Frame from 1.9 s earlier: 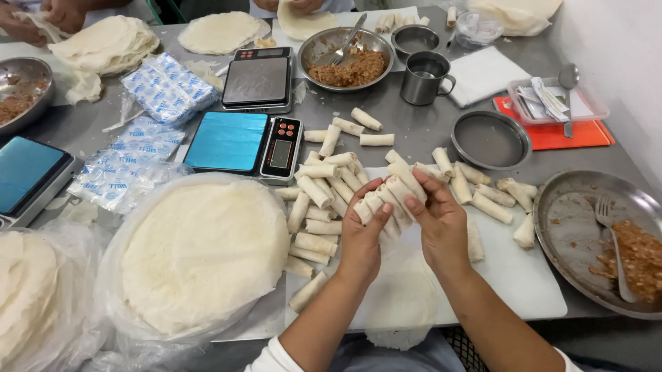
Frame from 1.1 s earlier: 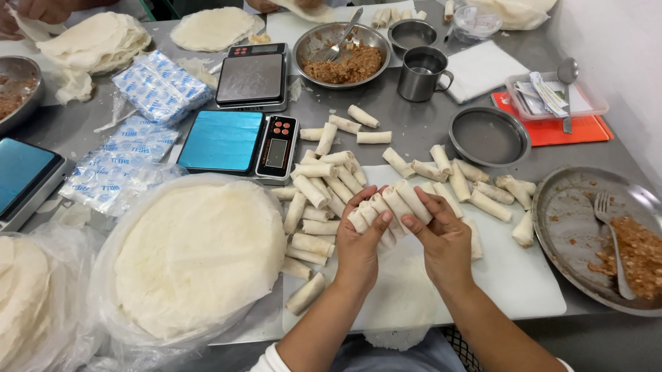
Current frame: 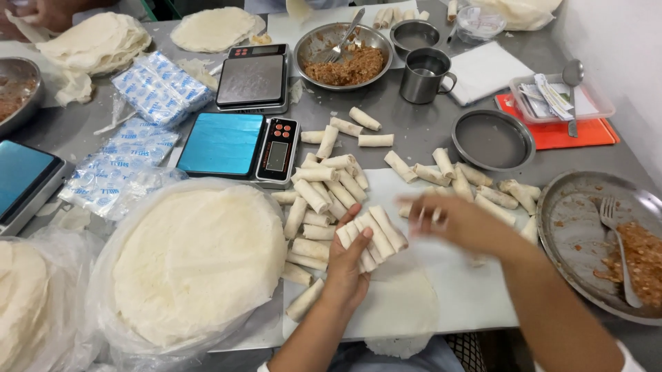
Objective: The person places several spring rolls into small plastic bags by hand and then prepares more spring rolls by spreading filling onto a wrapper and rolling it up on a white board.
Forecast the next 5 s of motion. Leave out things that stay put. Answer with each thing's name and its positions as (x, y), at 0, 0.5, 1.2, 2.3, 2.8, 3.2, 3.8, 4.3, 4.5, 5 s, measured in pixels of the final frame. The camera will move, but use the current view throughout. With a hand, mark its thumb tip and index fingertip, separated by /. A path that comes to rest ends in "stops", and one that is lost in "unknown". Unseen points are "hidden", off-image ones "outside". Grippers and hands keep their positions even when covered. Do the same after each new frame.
bunch of spring rolls: (371, 239) (392, 250) (392, 254) (334, 269) (369, 274) (383, 278) (405, 273) (407, 278) (422, 271) (509, 255)
clear plastic bag: hidden hidden (477, 72) (391, 240) (400, 231) (400, 231) (400, 231) (400, 231) (400, 231) (401, 240)
left hand: (369, 229)/(358, 206) (391, 241)/(391, 214) (391, 245)/(390, 221) (327, 262)/(319, 236) (360, 274)/(353, 238) (372, 278)/(364, 245) (384, 268)/(381, 242) (378, 268)/(385, 240) (383, 269)/(386, 226) (394, 276)/(395, 278)
right hand: (412, 230)/(395, 201) (451, 96)/(456, 91) (471, 79)/(487, 76) (392, 205)/(409, 170) (379, 295)/(390, 243) (393, 298)/(412, 245) (416, 295)/(432, 249) (402, 316)/(437, 254) (413, 300)/(447, 244) (515, 275)/(531, 231)

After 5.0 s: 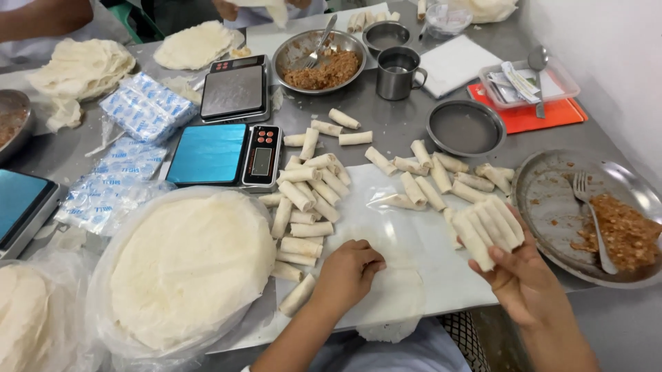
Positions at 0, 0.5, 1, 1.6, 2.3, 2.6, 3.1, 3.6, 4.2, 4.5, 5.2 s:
bunch of spring rolls: (487, 231) (441, 287) (437, 273) (432, 230) (330, 298) (279, 287) (265, 287) (343, 280) stops
clear plastic bag: (385, 227) (383, 222) (390, 239) (449, 259) (376, 293) (331, 273) (305, 262) (372, 270) (376, 273) (376, 278) (381, 277)
spring roll: (413, 189) (413, 189) (413, 189) (413, 189) (413, 189) (413, 189) (412, 190) (437, 250) (475, 267) (470, 255) (487, 306)
left hand: (380, 264)/(382, 265) (402, 282)/(418, 251) (427, 301)/(443, 256) outside/(512, 342) (306, 277)/(331, 264) (254, 272)/(285, 246) (229, 268)/(256, 236) (305, 252)/(337, 233) (303, 251)/(337, 230) (305, 254)/(341, 233) (307, 253)/(339, 236)
right hand: (493, 250)/(506, 207) (447, 305)/(448, 255) (433, 294)/(446, 253) (425, 256)/(461, 208) (466, 232)/(465, 229) (441, 224)/(455, 201) (419, 198)/(414, 190) (447, 259)/(441, 240) (489, 272)/(479, 256) (483, 259)/(474, 245) (461, 291)/(444, 285)

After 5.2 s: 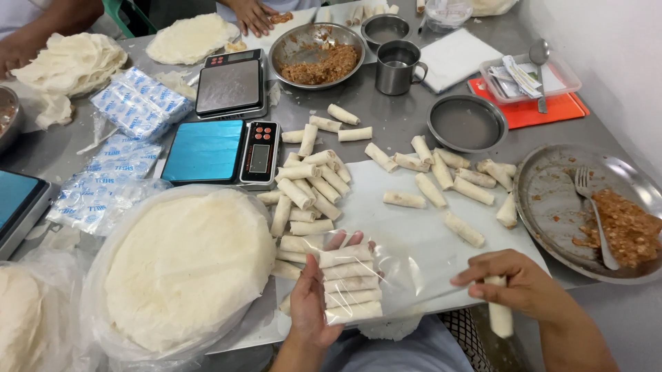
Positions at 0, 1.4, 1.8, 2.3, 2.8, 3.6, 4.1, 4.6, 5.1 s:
bunch of spring rolls: (350, 283) (378, 296) (389, 300) (360, 291) (421, 250) (419, 239) (416, 229) stops
clear plastic bag: (388, 277) (413, 291) (424, 291) (386, 282) (439, 251) (450, 228) stops
spring roll: (499, 306) (427, 263) (419, 257) (354, 250) (421, 215) (430, 197) (435, 186) stops
spring roll: (463, 229) (463, 229) (463, 229) (463, 229) (497, 194) (373, 187) (337, 212) (343, 217) (342, 209)
spring roll: hidden hidden hidden hidden hidden (310, 188) (330, 222) stops
spring roll: (381, 157) (381, 157) (381, 157) (381, 157) (381, 157) (381, 157) (381, 157) (381, 157) (358, 192)
left hand: (311, 253)/(344, 234) (343, 257)/(375, 243) (354, 260)/(390, 244) (324, 251)/(360, 242) (426, 234)/(401, 198) (315, 170)/(322, 157) (339, 204)/(344, 188) (343, 209)/(343, 193) (341, 207)/(337, 191)
right hand: (469, 290)/(452, 284) (451, 279)/(433, 253) (449, 269)/(449, 254) (471, 248)/(465, 240) (509, 191)/(500, 178) (384, 189)/(371, 175) (348, 233)/(345, 203) (380, 199)/(380, 179) (355, 208)/(363, 184)

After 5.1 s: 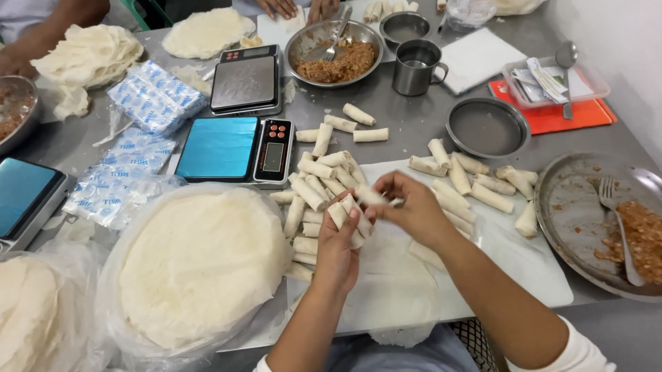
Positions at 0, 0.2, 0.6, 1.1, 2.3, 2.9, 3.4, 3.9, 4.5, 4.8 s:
spring roll: (357, 216) (360, 217) (365, 233) (360, 222) (362, 261) (317, 238) (317, 253) (311, 263) (300, 272) (300, 261)
spring roll: (344, 224) (348, 226) (351, 237) (347, 227) (350, 263) (306, 245) (307, 261) (302, 269) (291, 276) (290, 264)
spring roll: (372, 197) (373, 209) (377, 230) (373, 219) (375, 260) (329, 234) (331, 248) (325, 258) (313, 269) (313, 257)
spring roll: (427, 166) (427, 166) (422, 164) (387, 213) (390, 257) (340, 228) (342, 241) (336, 252) (323, 262) (324, 249)
spring roll: hidden hidden hidden hidden hidden (350, 213) (354, 230) (348, 241) (338, 254) (338, 238)
left hand: (354, 212)/(350, 195) (359, 209)/(355, 189) (366, 219)/(368, 203) (374, 216)/(360, 192) (375, 252)/(369, 231) (329, 231)/(313, 209) (329, 247)/(312, 223) (325, 257)/(308, 231) (317, 261)/(301, 237) (319, 249)/(298, 227)
right hand: (368, 213)/(377, 189) (373, 223)/(381, 197) (406, 178)/(409, 162) (386, 221)/(390, 197) (325, 172)/(321, 155) (352, 224)/(348, 205) (362, 234)/(348, 211) (358, 252)/(349, 223) (302, 206)/(303, 174) (355, 218)/(347, 204)

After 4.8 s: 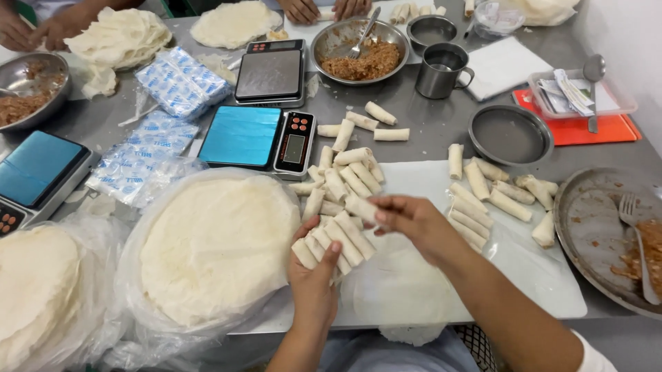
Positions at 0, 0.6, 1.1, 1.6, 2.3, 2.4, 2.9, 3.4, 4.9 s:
clear plastic bag: (494, 238) (494, 238) (494, 238) (493, 250) (493, 279) (497, 282) (493, 279) (489, 282) (475, 282)
spring roll: (306, 256) (386, 269) (579, 286) (601, 326) (523, 351) (533, 349) outside hidden (456, 308)
spring roll: (363, 209) (458, 251) (656, 280) outside (562, 322) (575, 326) (549, 339) (548, 326) (507, 282)
left hand: (337, 243)/(316, 220) (403, 248)/(412, 235) (477, 252)/(438, 205) (501, 284)/(509, 289) (502, 328)/(505, 335) (504, 329)/(507, 334) (510, 338)/(513, 345) (521, 359)/(515, 363) outside/(511, 369)
right hand: (374, 216)/(365, 202) (430, 294)/(463, 238) (614, 310)/(653, 265) (639, 342)/outside (554, 364)/(560, 312) (564, 364)/(575, 319) outside/(539, 326) (532, 363)/(550, 313) (498, 316)/(518, 271)

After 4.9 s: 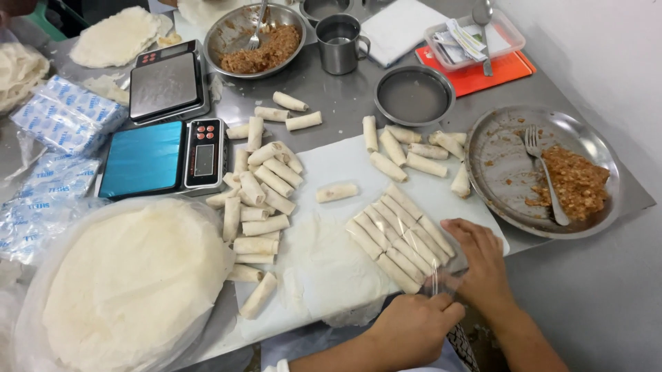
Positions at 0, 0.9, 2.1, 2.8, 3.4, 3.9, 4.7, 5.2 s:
bunch of spring rolls: (381, 224) (359, 97) (312, 93) stops
clear plastic bag: (408, 246) (364, 90) (316, 112) stops
pair of spring rolls: (289, 118) (303, 118) (339, 171) (303, 214) (305, 213) (306, 214) (290, 216) (311, 219)
spring roll: (336, 192) (336, 192) (336, 192) (336, 192) (336, 192) (336, 192) (335, 195) (333, 205)
left hand: (437, 330)/(447, 320) (311, 128)/(304, 111) (338, 176)/(331, 149) (296, 194)/(305, 184) (295, 195)/(305, 189) (293, 197)/(301, 189) (281, 202)/(286, 189) (315, 204)/(315, 187)
right hand: (437, 271)/(445, 224) (371, 45)/(386, 54) (355, 169)/(354, 154) (340, 200)/(339, 192) (329, 236)/(336, 211) (327, 233)/(332, 227) (338, 200)/(332, 187) (334, 221)/(332, 196)

